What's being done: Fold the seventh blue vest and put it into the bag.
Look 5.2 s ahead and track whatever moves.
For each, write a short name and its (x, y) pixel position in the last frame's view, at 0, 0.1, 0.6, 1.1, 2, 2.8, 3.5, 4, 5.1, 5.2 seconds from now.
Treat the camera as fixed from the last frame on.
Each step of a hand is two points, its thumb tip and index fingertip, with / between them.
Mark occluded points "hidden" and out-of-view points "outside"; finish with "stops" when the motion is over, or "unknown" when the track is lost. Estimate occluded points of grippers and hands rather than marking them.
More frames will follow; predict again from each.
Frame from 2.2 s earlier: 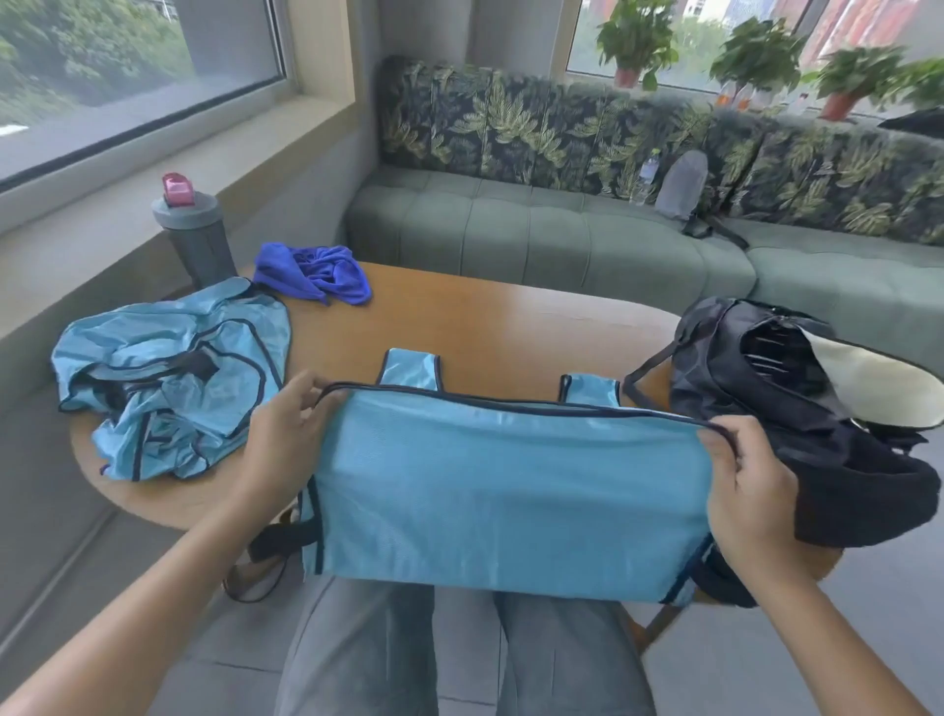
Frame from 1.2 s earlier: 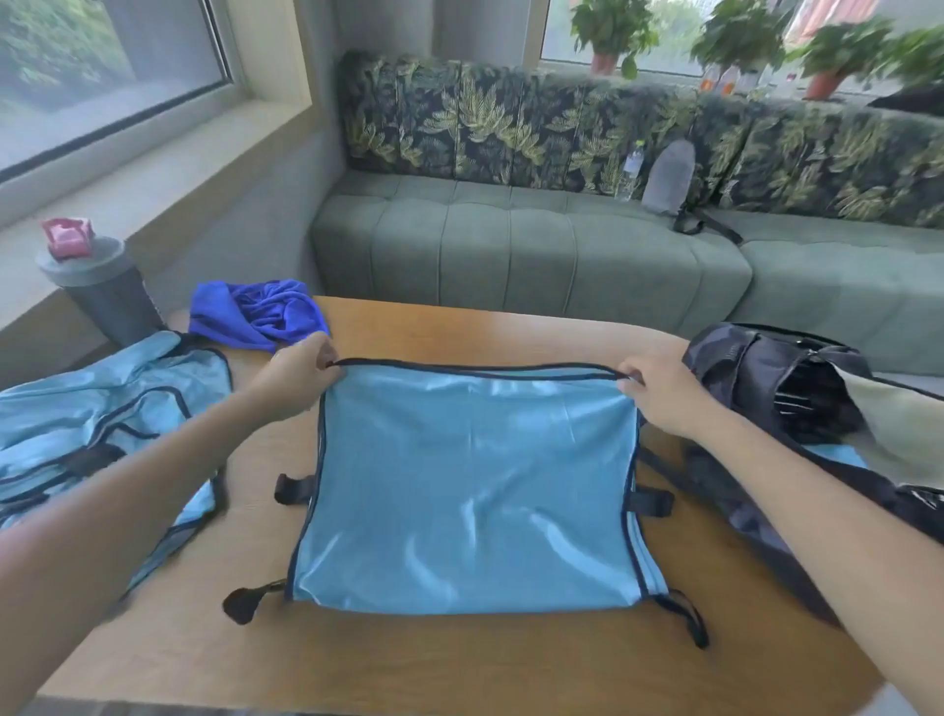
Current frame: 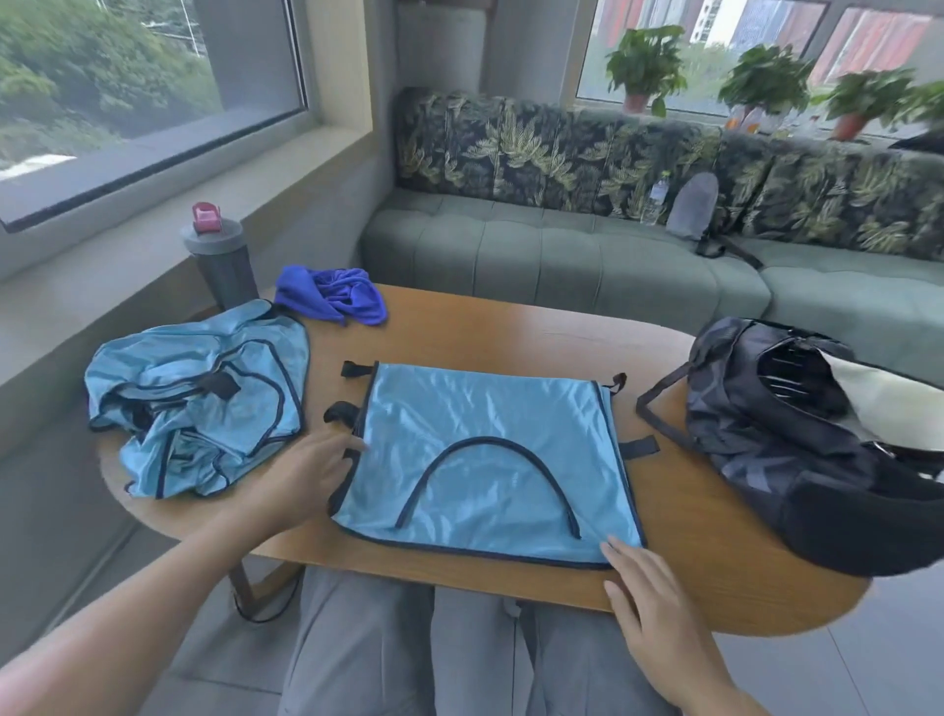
light blue vest with black trim: (490, 464) (490, 462) (506, 469) (528, 467) (536, 518) (534, 462) (526, 465) (485, 483) (500, 481) (496, 477)
left hand: (346, 462)/(365, 454) (360, 459)/(374, 454) (486, 594)/(502, 577) (436, 609)/(446, 519) (406, 638)/(445, 592) (444, 401)/(443, 412) (503, 462)/(466, 423) (462, 420)/(463, 369) (443, 476)/(451, 494) (445, 441)/(449, 471)
right hand: (610, 582)/(603, 549) (620, 563)/(611, 546) (621, 399)/(616, 404) (591, 547)/(589, 512) (688, 624)/(666, 602) (608, 413)/(611, 406) (548, 452)/(537, 438) (523, 508)/(528, 499) (565, 515)/(549, 506) (554, 470)/(557, 485)

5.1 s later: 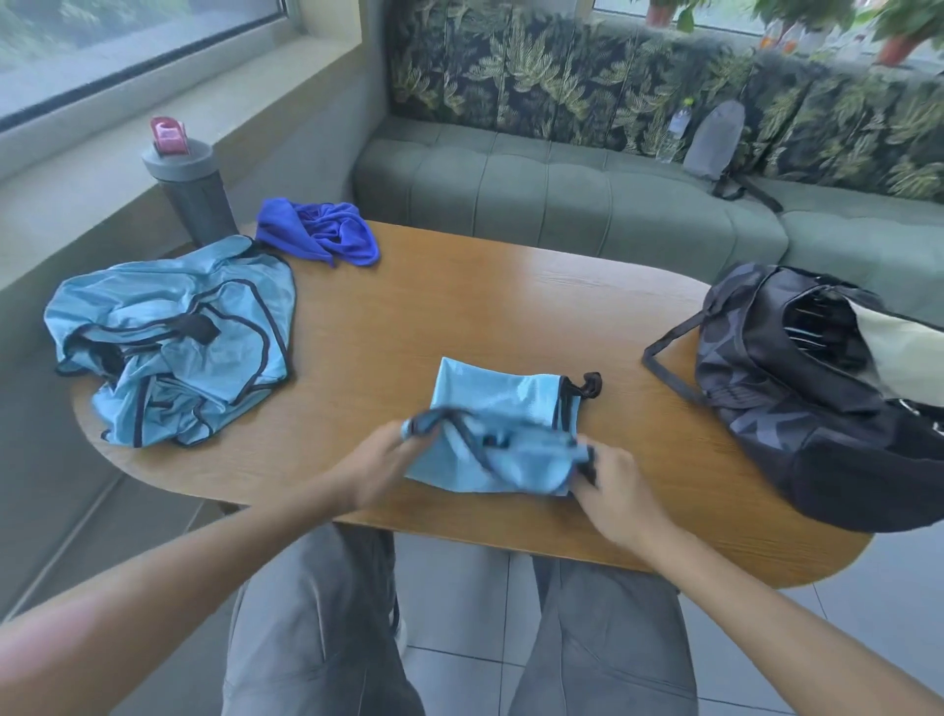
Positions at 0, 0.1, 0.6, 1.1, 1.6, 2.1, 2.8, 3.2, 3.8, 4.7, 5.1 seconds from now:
light blue vest with black trim: (499, 434) (494, 430) (503, 413) (506, 411) (532, 415) (528, 414) (540, 467) (543, 468) (528, 478) (530, 455) (528, 428)
left hand: (438, 429)/(446, 447) (440, 392)/(444, 423) (449, 379)/(437, 379) (446, 384)/(437, 379) (526, 422)/(511, 377) (518, 427)/(498, 381) (542, 447)/(552, 407) (544, 444)/(555, 403) (514, 478)/(533, 437) (498, 450)/(475, 471) (499, 395)/(479, 409)
right hand: (566, 470)/(548, 461) (556, 423)/(557, 438) (548, 404)/(557, 394) (560, 397)/(582, 380) (599, 456)/(562, 412) (648, 431)/(617, 396) (575, 398)/(580, 400) (577, 396)/(564, 368) (570, 531)/(567, 453) (583, 486)/(577, 487) (570, 417)/(575, 435)

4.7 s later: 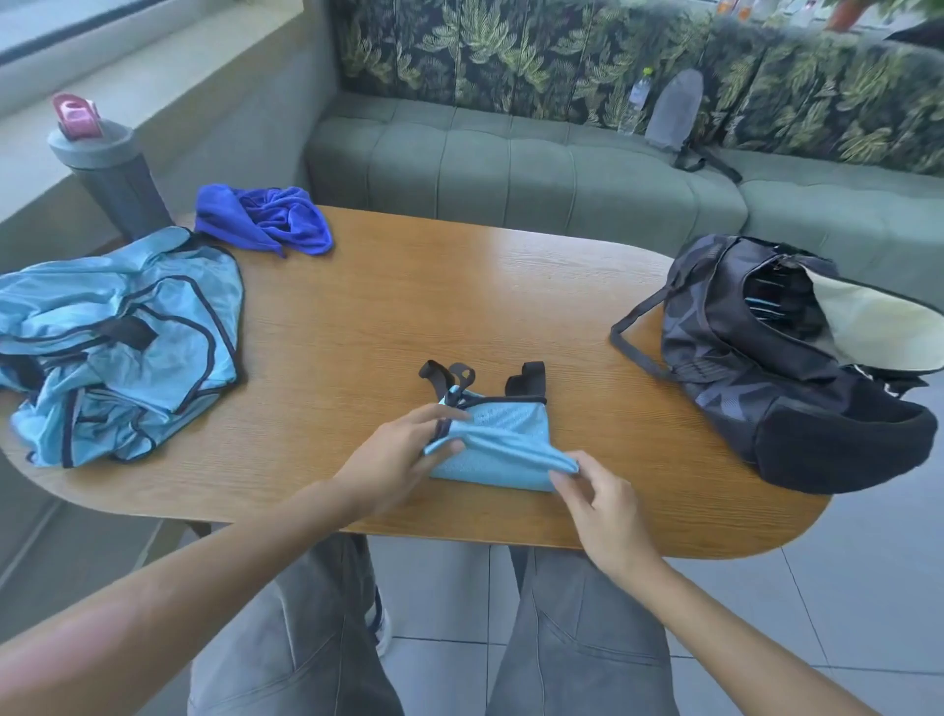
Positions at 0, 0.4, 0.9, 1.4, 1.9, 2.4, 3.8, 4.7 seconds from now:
light blue vest with black trim: (497, 444) (496, 416) (492, 416) (490, 424) (489, 441) (505, 426) (605, 353) (548, 365)
left hand: (463, 442)/(440, 465) (464, 384)/(445, 399) (453, 377)/(430, 414) (445, 391)/(442, 380) (480, 419)/(474, 394) (500, 427)/(504, 416) (584, 338)/(589, 360) (572, 402)/(567, 390)
right hand: (552, 472)/(546, 474) (537, 401)/(544, 420) (542, 381)/(546, 419) (526, 396)/(545, 398) (529, 392)/(541, 381) (545, 380)/(559, 357) (630, 354)/(610, 342) (597, 422)/(594, 407)

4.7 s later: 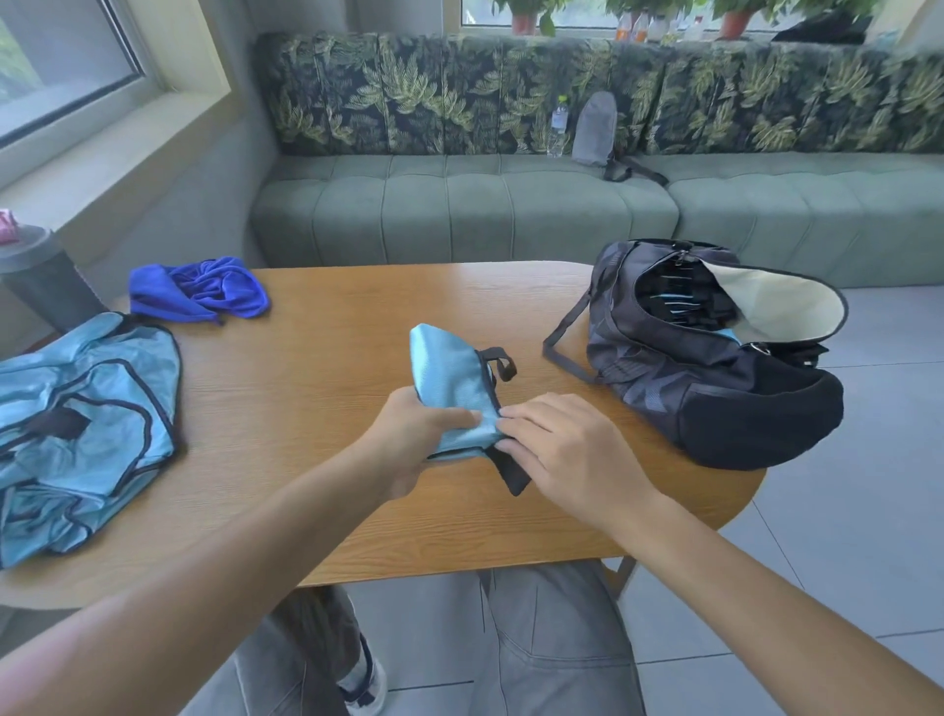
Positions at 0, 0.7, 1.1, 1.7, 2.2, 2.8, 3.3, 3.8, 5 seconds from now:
light blue vest with black trim: (454, 391) (438, 382) (448, 393) (453, 389) (449, 383) (468, 400) (538, 390) (689, 337) (710, 323)
left hand: (481, 422)/(478, 411) (473, 411)/(453, 393) (473, 408)/(463, 393) (483, 414)/(464, 387) (475, 421)/(471, 380) (472, 445)/(476, 403) (518, 424)/(546, 396) (667, 327)/(674, 328) (694, 316)/(665, 311)
right hand: (505, 438)/(503, 424) (513, 409)/(501, 414) (513, 413)/(490, 410) (528, 418)/(537, 408) (486, 434)/(490, 367) (507, 352)/(500, 344) (589, 373)/(568, 365) (743, 328)/(747, 331) (747, 337)/(718, 325)

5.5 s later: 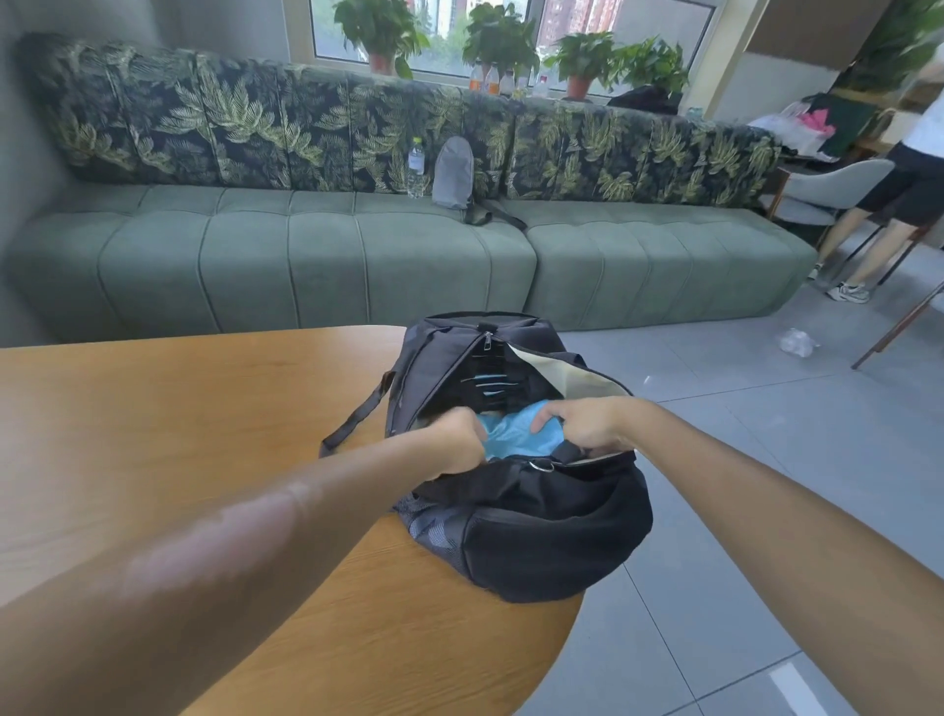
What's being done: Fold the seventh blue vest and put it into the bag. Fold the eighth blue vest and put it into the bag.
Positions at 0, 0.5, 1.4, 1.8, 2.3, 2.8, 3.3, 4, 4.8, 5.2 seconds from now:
light blue vest with black trim: (516, 434) (511, 432) (538, 427) (537, 432) (527, 455) (513, 441) (503, 448) (511, 438) (469, 459) (469, 459)
left hand: (478, 454)/(480, 443) (464, 445)/(442, 394) (484, 440)/(517, 440) (502, 444)/(522, 446) (495, 440)/(505, 445) (477, 451)/(493, 462) (479, 460)/(476, 460) (462, 418)/(454, 428) outside outside
right hand: (587, 427)/(538, 430) (558, 444)/(541, 432) (537, 448)/(554, 464) (560, 518)/(564, 537) (540, 420)/(510, 437) (536, 467)/(530, 459) (537, 464)/(512, 446) (545, 420)/(537, 415) outside outside

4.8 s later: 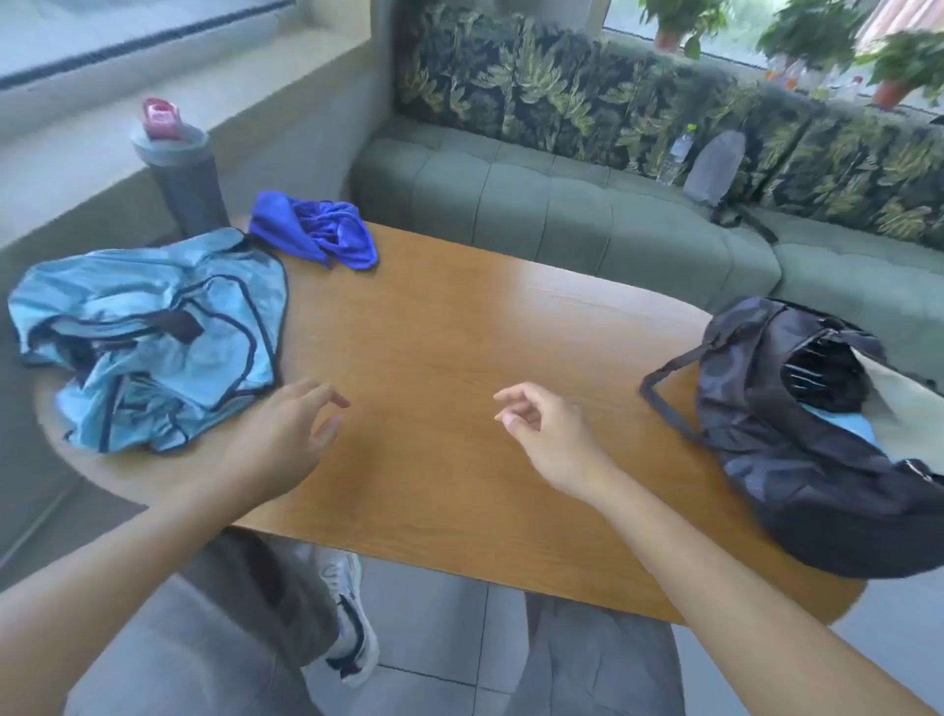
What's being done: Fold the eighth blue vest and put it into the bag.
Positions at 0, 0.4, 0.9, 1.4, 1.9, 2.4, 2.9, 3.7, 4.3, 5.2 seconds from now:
light blue vest with black trim: (177, 310) (177, 310) (172, 307) (163, 274) (297, 291) (298, 330) (290, 317) (523, 341) (487, 411) (519, 399)
left hand: (337, 419)/(341, 410) (280, 421)/(257, 430) (278, 420)/(259, 430) (269, 415)/(244, 441) (263, 412)/(245, 419) (254, 409)/(240, 405) (282, 363)/(210, 298) (471, 187)/(461, 194) (404, 330)/(411, 331) (340, 113)/(373, 179)
right hand: (508, 416)/(495, 406) (397, 407)/(387, 401) (249, 352)/(263, 349) (280, 208)/(277, 224) (508, 185)/(503, 176) (303, 380)/(304, 358) (448, 252)/(444, 271) (673, 179)/(664, 180) (559, 359)/(575, 346) (824, 117)/(768, 103)

